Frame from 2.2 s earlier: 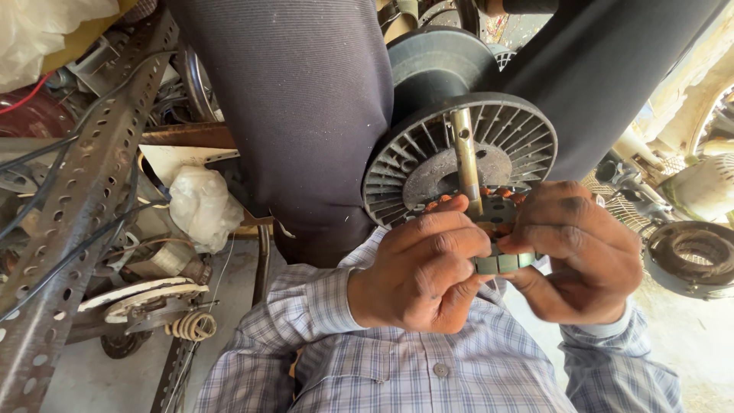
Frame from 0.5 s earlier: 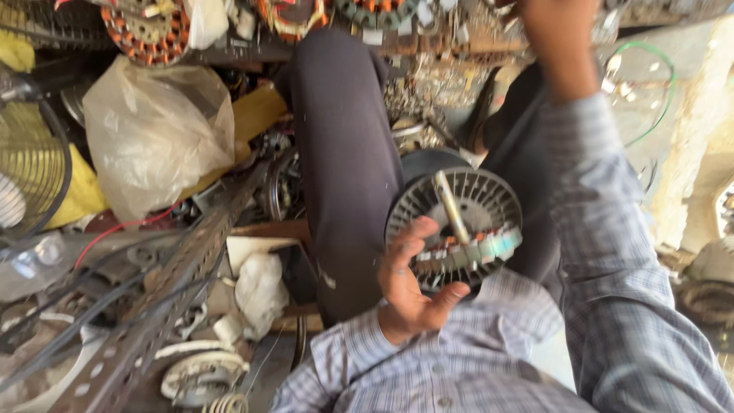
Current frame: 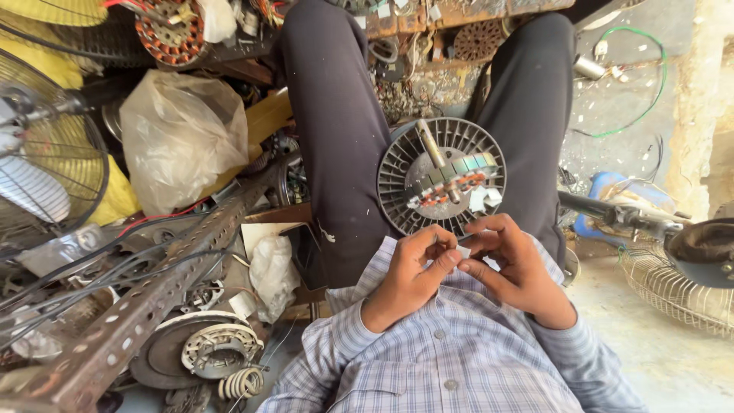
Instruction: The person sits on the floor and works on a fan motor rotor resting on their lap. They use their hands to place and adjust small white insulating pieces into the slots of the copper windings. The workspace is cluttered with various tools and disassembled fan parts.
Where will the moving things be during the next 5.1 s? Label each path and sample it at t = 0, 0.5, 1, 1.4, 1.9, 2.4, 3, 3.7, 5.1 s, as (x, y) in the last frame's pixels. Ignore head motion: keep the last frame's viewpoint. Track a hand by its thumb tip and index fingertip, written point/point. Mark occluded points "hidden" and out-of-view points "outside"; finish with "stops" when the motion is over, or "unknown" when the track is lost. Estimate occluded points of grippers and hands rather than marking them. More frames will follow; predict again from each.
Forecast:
small white insulating piece: (462, 250) (464, 274) (449, 264) (437, 250) (462, 203) (465, 200) (457, 199) (453, 200) hidden
left hand: (459, 254)/(456, 252) (461, 278)/(457, 275) (445, 265)/(440, 266) (440, 252)/(434, 251) (432, 208)/(440, 171) (423, 217)/(438, 170) (427, 221)/(433, 169) (451, 205)/(424, 168) (442, 198)/(414, 161)
right hand: (465, 266)/(467, 235) (467, 269)/(474, 268) (458, 268)/(452, 268) (445, 261)/(445, 251) (455, 198)/(473, 201) (459, 197)/(473, 199) (448, 204)/(466, 194) (461, 196)/(459, 190) (448, 190)/(467, 180)

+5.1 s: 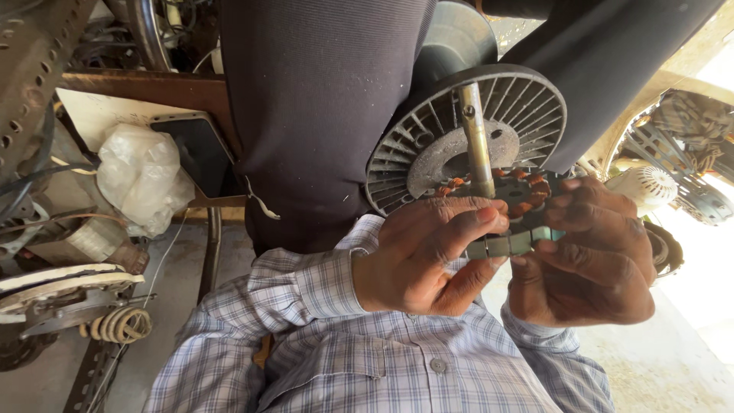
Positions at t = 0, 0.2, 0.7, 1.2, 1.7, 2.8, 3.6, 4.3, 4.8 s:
copper-wound fan motor rotor with shaft: (497, 224) (491, 222) (497, 228) (500, 228) (505, 227) (466, 196) (466, 194) (463, 201) (472, 200)
small white insulating piece: hidden hidden hidden hidden hidden hidden hidden (514, 220) (480, 343)
left hand: (502, 263)/(492, 205) (502, 261)/(480, 201) (500, 280)/(479, 210) (502, 278)/(485, 231) (502, 283)/(491, 226) (480, 256)/(443, 209) (491, 236)/(503, 206) (492, 216)/(493, 213) (493, 385)/(469, 394)
right hand: (509, 247)/(546, 245) (506, 242)/(546, 242) (505, 246)/(546, 253) (503, 255)/(552, 249) (511, 245)/(557, 247) (511, 238)/(536, 231) (485, 255)/(526, 251) (496, 259)/(532, 259) (490, 338)/(481, 322)

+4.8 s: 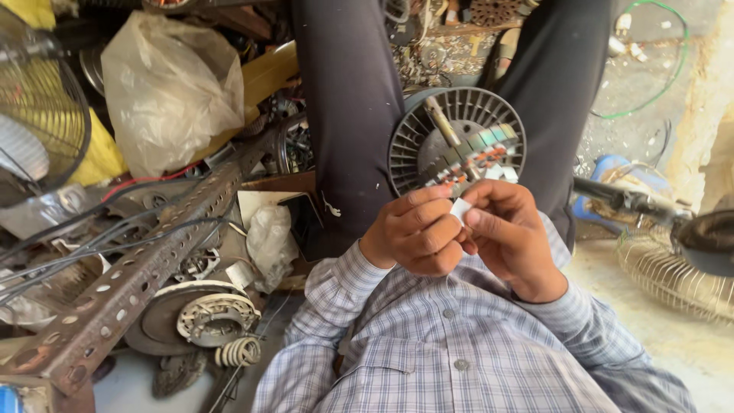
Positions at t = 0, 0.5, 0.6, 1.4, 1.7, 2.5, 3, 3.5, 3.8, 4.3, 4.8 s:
copper-wound fan motor rotor with shaft: (466, 157) (466, 157) (466, 157) (466, 157) (466, 157) (466, 157) (466, 157) (466, 157) (475, 153) (479, 152) (482, 152)
small white insulating piece: (460, 210) (486, 250) (484, 256) (476, 247) (473, 246) (486, 255) (472, 234) (466, 221) (474, 168) stops
left hand: (476, 238)/(454, 241) (482, 250)/(481, 249) (479, 255)/(479, 252) (476, 249)/(472, 254) (473, 248)/(465, 253) (485, 257)/(475, 268) (470, 237)/(464, 236) (456, 218)/(456, 220) (453, 167)/(453, 141) (464, 174)/(451, 140) (476, 173)/(453, 137)
right hand: (474, 214)/(466, 205) (491, 246)/(501, 262) (488, 254)/(496, 265) (485, 245)/(494, 253) (478, 246)/(485, 253) (491, 240)/(492, 245) (483, 231)/(484, 237) (467, 232)/(474, 216) (470, 167)/(489, 163) (468, 172)/(482, 157) (483, 159)/(481, 154)

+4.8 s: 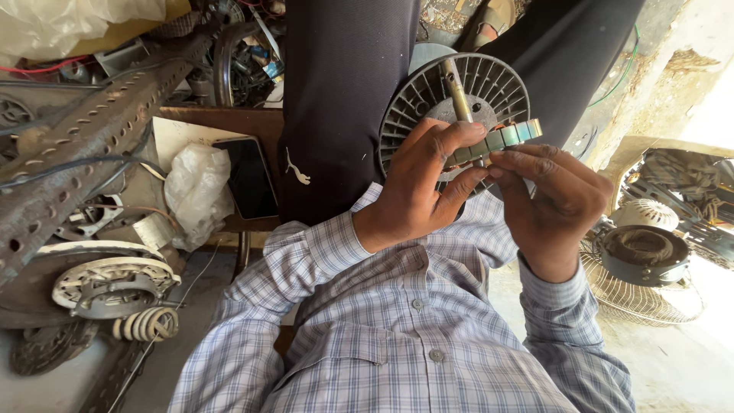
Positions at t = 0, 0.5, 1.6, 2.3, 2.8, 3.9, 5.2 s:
copper-wound fan motor rotor with shaft: (477, 142) (481, 164) (481, 162) (479, 159) (476, 156) (463, 159) (472, 157)
left hand: (488, 173)/(480, 126) (484, 178)/(463, 126) (474, 169)/(445, 107) (473, 170)/(443, 92) (473, 169)/(447, 93) (469, 168)/(454, 118) (479, 169)/(462, 104)
right hand: (495, 157)/(498, 152) (486, 157)/(509, 137) (491, 152)/(517, 129) (494, 150)/(516, 130) (493, 149)/(514, 126) (491, 161)/(507, 148) (500, 155)/(515, 141)

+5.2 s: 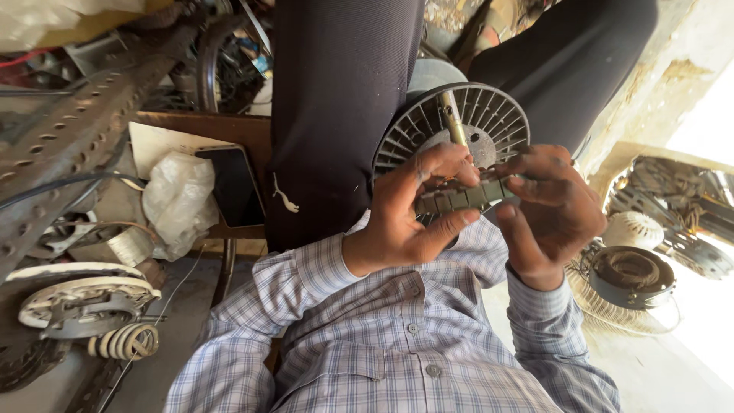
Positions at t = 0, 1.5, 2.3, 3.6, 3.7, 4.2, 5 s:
copper-wound fan motor rotor with shaft: (469, 194) (475, 182) (503, 231) stops
small white insulating piece: hidden hidden (486, 277) (450, 313) (447, 310) (448, 314) (465, 302)
left hand: (477, 215)/(465, 149) (470, 179)/(477, 162) (491, 318)/(478, 329) (433, 306)/(434, 292) (420, 296)/(423, 282) (424, 288)/(421, 288) (444, 291)/(442, 294)
right hand: (499, 201)/(516, 188) (488, 192)/(519, 176) (488, 279)/(485, 261) (484, 341)/(475, 327) (488, 350)/(482, 335) (486, 352)/(488, 346) (485, 328)/(481, 333)

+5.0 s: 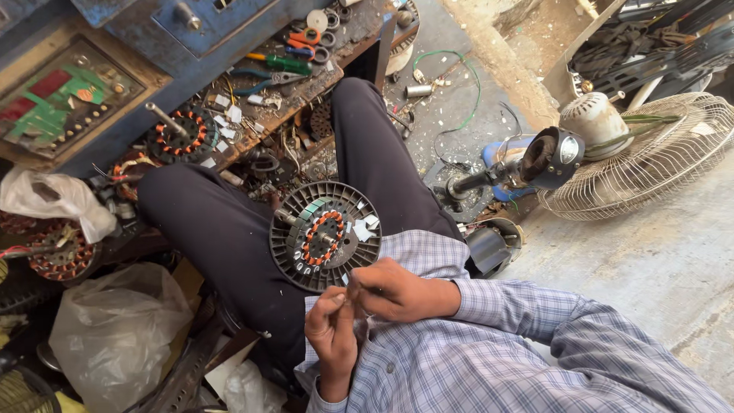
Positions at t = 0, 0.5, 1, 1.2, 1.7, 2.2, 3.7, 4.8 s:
copper-wound fan motor rotor with shaft: (319, 235) (319, 235) (319, 235) (319, 235) (312, 257) (306, 259) stops
small white insulating piece: (347, 294) (333, 314) (339, 281) (342, 267) (318, 268) (310, 270) hidden hidden
left hand: (349, 300)/(343, 302) (335, 319)/(330, 321) (337, 300)/(332, 297) (296, 288)/(280, 279) (297, 282)/(283, 262) (298, 285)/(277, 263) (312, 266)/(279, 268) (314, 265)/(275, 277)
right hand: (360, 295)/(358, 301) (356, 321)/(341, 310) (358, 299)/(355, 283) (344, 273)/(348, 261) (319, 271)/(324, 261) (310, 283)/(308, 259) (300, 260)/(296, 246) (305, 257)/(303, 243)

